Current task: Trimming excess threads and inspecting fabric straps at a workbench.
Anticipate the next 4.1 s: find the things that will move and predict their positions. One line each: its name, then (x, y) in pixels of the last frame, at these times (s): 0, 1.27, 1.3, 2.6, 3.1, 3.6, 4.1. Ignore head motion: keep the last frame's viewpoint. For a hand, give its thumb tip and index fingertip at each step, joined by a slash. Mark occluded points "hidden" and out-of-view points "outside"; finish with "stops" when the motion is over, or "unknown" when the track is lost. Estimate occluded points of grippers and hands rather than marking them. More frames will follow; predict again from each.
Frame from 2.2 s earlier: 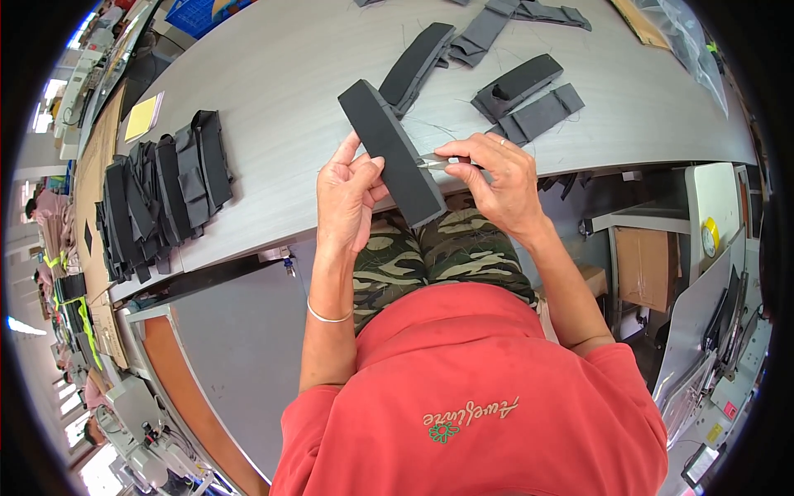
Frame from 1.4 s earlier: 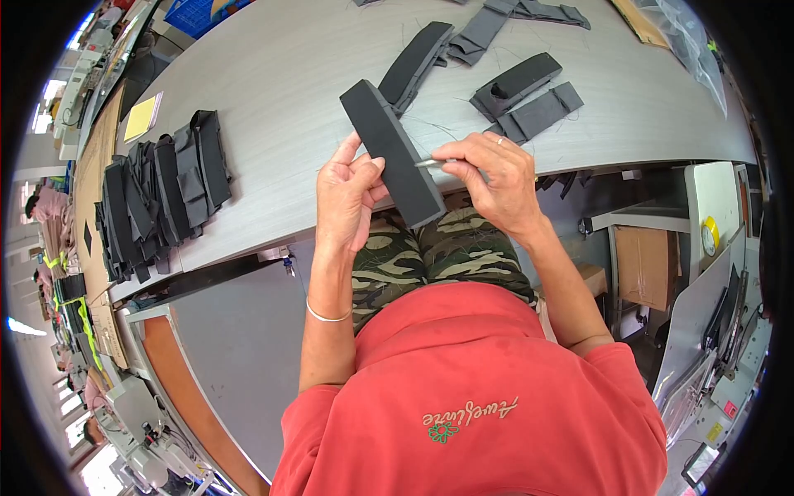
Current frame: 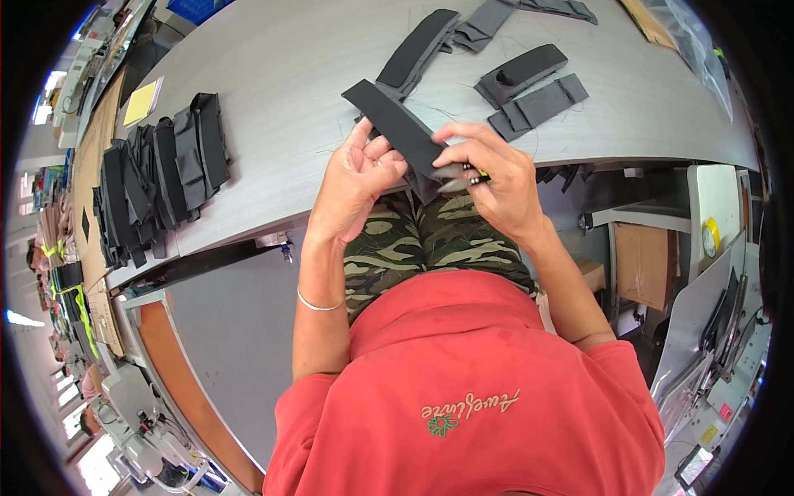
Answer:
black and gray fabric strap: (399, 134) (385, 134) (385, 134) (391, 134) (401, 124) (365, 126) (345, 135)
black thread snips with yellow ribbon: (469, 176) (438, 131) (442, 131) (442, 173) (450, 139) (423, 174) (447, 164)
left hand: (402, 158)/(391, 112) (391, 145)/(372, 131) (385, 143)/(368, 131) (378, 119)/(373, 119) (418, 147)/(400, 122) (378, 137)/(358, 134) (358, 144)/(339, 139)
right hand: (461, 171)/(442, 157) (424, 141)/(424, 127) (428, 143)/(428, 128) (424, 174)/(421, 165) (423, 150)/(426, 129) (413, 186)/(414, 168) (419, 180)/(422, 147)

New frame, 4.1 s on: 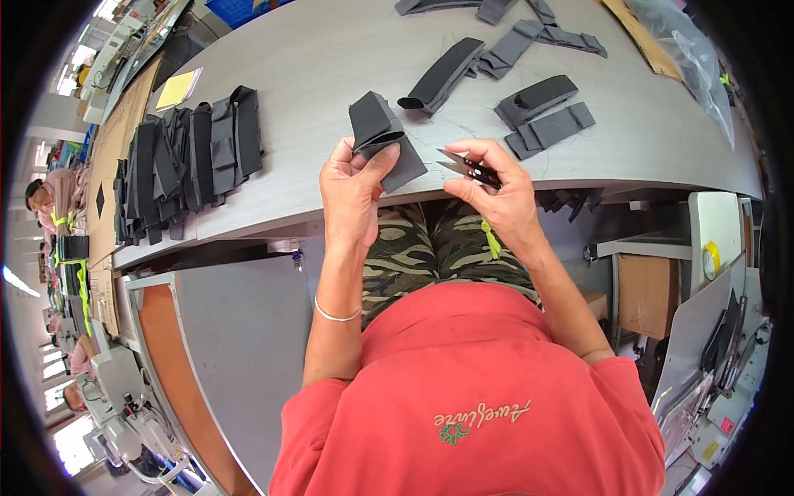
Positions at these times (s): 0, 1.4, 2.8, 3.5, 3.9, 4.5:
black and gray fabric strap: (383, 136) (378, 133) (436, 208) (418, 210) (423, 212) (422, 220)
black thread snips with yellow ribbon: (471, 170) (440, 174) (489, 128) (445, 138) (442, 142) (477, 140)
left hand: (394, 145)/(378, 139) (377, 156)/(370, 140) (437, 143)/(434, 126) (414, 146)/(420, 146) (424, 149)/(427, 151) (418, 152)/(420, 148)
right hand: (446, 182)/(450, 154) (440, 179)/(427, 174) (454, 134)/(454, 137) (450, 141)/(447, 129) (451, 143)/(448, 132) (469, 143)/(462, 133)

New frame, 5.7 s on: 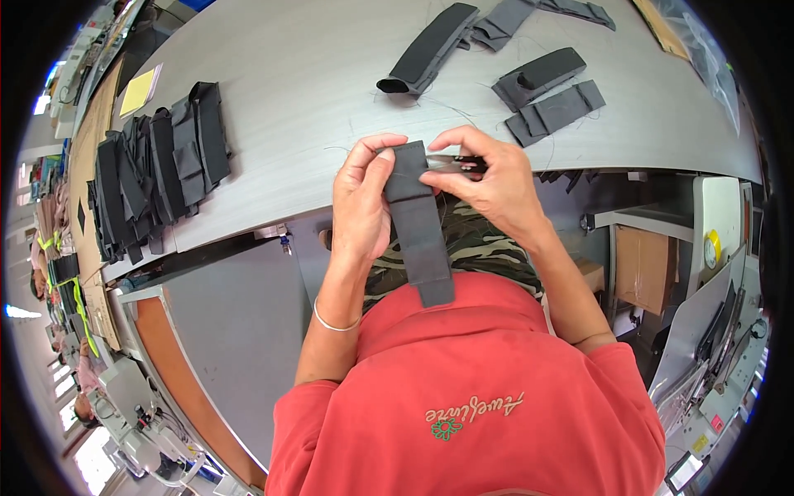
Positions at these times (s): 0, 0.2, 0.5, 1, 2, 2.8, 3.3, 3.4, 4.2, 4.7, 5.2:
black and gray fabric strap: (418, 223) (421, 228) (423, 231) (424, 235) (424, 232) (419, 226) (418, 226) (416, 227) (412, 242) (408, 234) (408, 232)
black thread snips with yellow ribbon: (462, 164) (464, 157) (463, 145) (460, 146) (440, 160) (449, 132) (438, 194) (436, 187) (442, 211) (455, 200) (461, 202)
left hand: (386, 151)/(400, 139) (404, 159)/(417, 151) (427, 164)/(424, 154) (428, 158)/(425, 153) (410, 150)/(412, 152) (395, 142)/(413, 150) (386, 146)/(401, 152) (384, 148)/(400, 155) (395, 167)/(379, 194) (387, 153)/(401, 161) (380, 155)/(393, 157)
right hand: (437, 169)/(440, 151) (440, 163)/(443, 162) (437, 155)/(441, 165) (438, 154)/(437, 156) (450, 159)/(445, 151) (429, 139)/(431, 124) (441, 200)/(438, 186) (444, 195)/(441, 183) (440, 214)/(438, 205) (435, 207)/(433, 186) (456, 209)/(455, 196)

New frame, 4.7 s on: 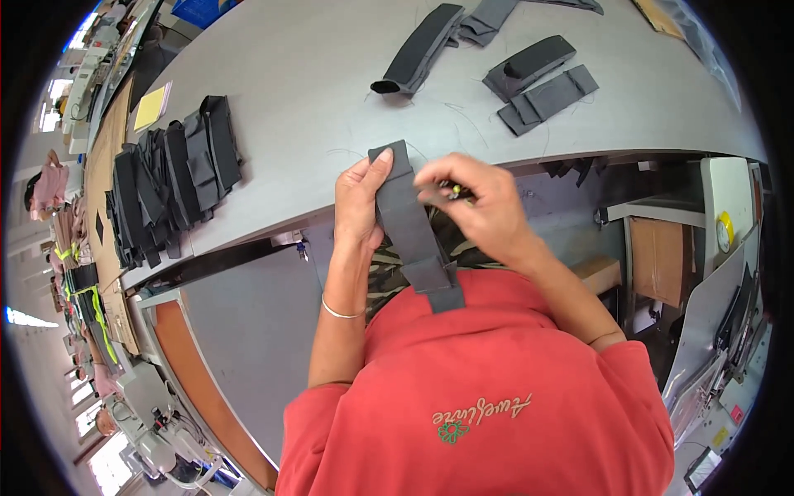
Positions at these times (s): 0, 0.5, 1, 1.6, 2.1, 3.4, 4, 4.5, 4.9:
black and gray fabric strap: (411, 228) (411, 227) (413, 228) (415, 228) (407, 211) (429, 234) (427, 227) (431, 234) (424, 220)
black thread snips with yellow ribbon: (452, 191) (458, 193) (447, 194) (455, 207) (429, 226) (427, 207) (449, 163) (460, 172) (459, 244)
left hand: (386, 152)/(400, 158) (380, 154)/(393, 155) (382, 154)/(397, 156) (371, 156)/(384, 158) (381, 159)/(391, 164) (389, 154)/(404, 157) (389, 154)/(412, 155) (428, 208)/(409, 190) (405, 202)/(415, 194)
right hand: (432, 199)/(429, 178) (454, 200)/(452, 187) (449, 201)/(449, 190) (440, 211)/(420, 197) (420, 245)/(390, 238) (428, 211)/(426, 198) (434, 179)/(429, 150) (457, 189)/(453, 178) (456, 234)/(436, 229)

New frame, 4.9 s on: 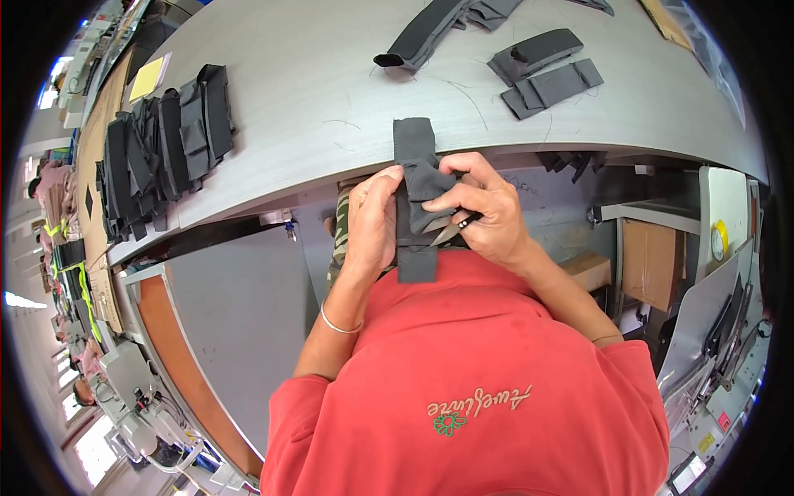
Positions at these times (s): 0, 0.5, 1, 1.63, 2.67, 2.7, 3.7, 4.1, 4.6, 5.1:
black and gray fabric strap: (419, 196) (408, 183) (413, 171) (410, 175) (408, 160) (408, 160) (420, 160) (414, 118) (402, 113) (392, 76)
black thread snips with yellow ribbon: (454, 223) (471, 230) (431, 183) (490, 147) (451, 163) (446, 165) (483, 131) (482, 183) (453, 186) (456, 148)
left hand: (401, 177)/(412, 170) (407, 179)/(409, 164) (420, 194)/(421, 176) (401, 192)/(412, 157) (411, 193)/(403, 182) (412, 193)/(403, 182) (415, 200)/(407, 191) (404, 158)/(388, 143) (402, 141)/(395, 115) (367, 46)/(375, 53)
right hand: (452, 213)/(432, 205) (444, 221)/(428, 212) (443, 173)/(429, 162) (468, 152)/(471, 145) (452, 168)/(449, 156) (450, 170)/(447, 157) (454, 145)/(457, 120) (471, 171)/(453, 158) (461, 174)/(441, 159) (467, 133)/(455, 133)

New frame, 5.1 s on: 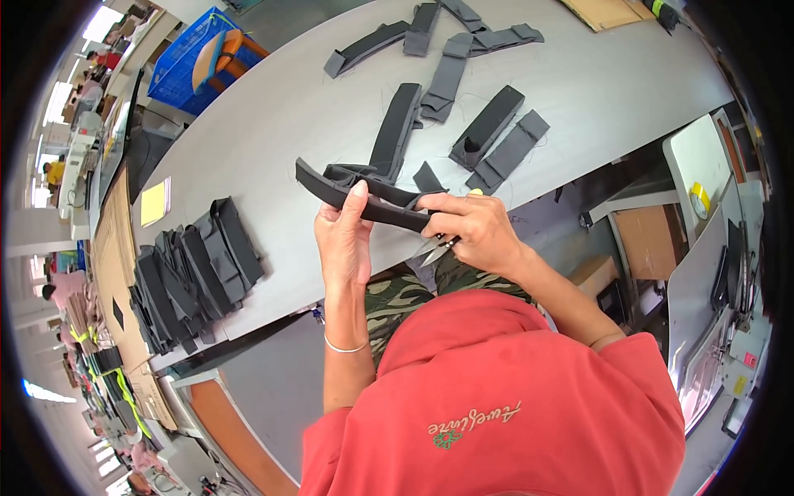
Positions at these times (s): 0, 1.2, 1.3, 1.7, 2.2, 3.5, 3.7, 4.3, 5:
black and gray fabric strap: (378, 202) (367, 170) (369, 170) (363, 175) (371, 178) (397, 206) (400, 214) (418, 243) (421, 251)
black thread snips with yellow ribbon: (440, 244) (430, 177) (426, 176) (412, 180) (404, 183) (457, 199) (447, 182) (406, 170) (408, 175)
left hand: (353, 185)/(360, 184) (392, 199)/(348, 168) (393, 200)/(348, 170) (392, 205)/(348, 175) (399, 211)/(357, 183) (385, 206)/(362, 186) (390, 210)/(357, 176) (406, 226)/(382, 179) (407, 230)/(391, 183)
right hand: (447, 228)/(437, 233) (432, 182)/(429, 171) (432, 181)/(430, 170) (416, 184)/(410, 172) (420, 186)/(405, 180) (442, 220)/(438, 207) (434, 201)/(428, 174) (414, 174)/(404, 157) (418, 178)/(411, 163)

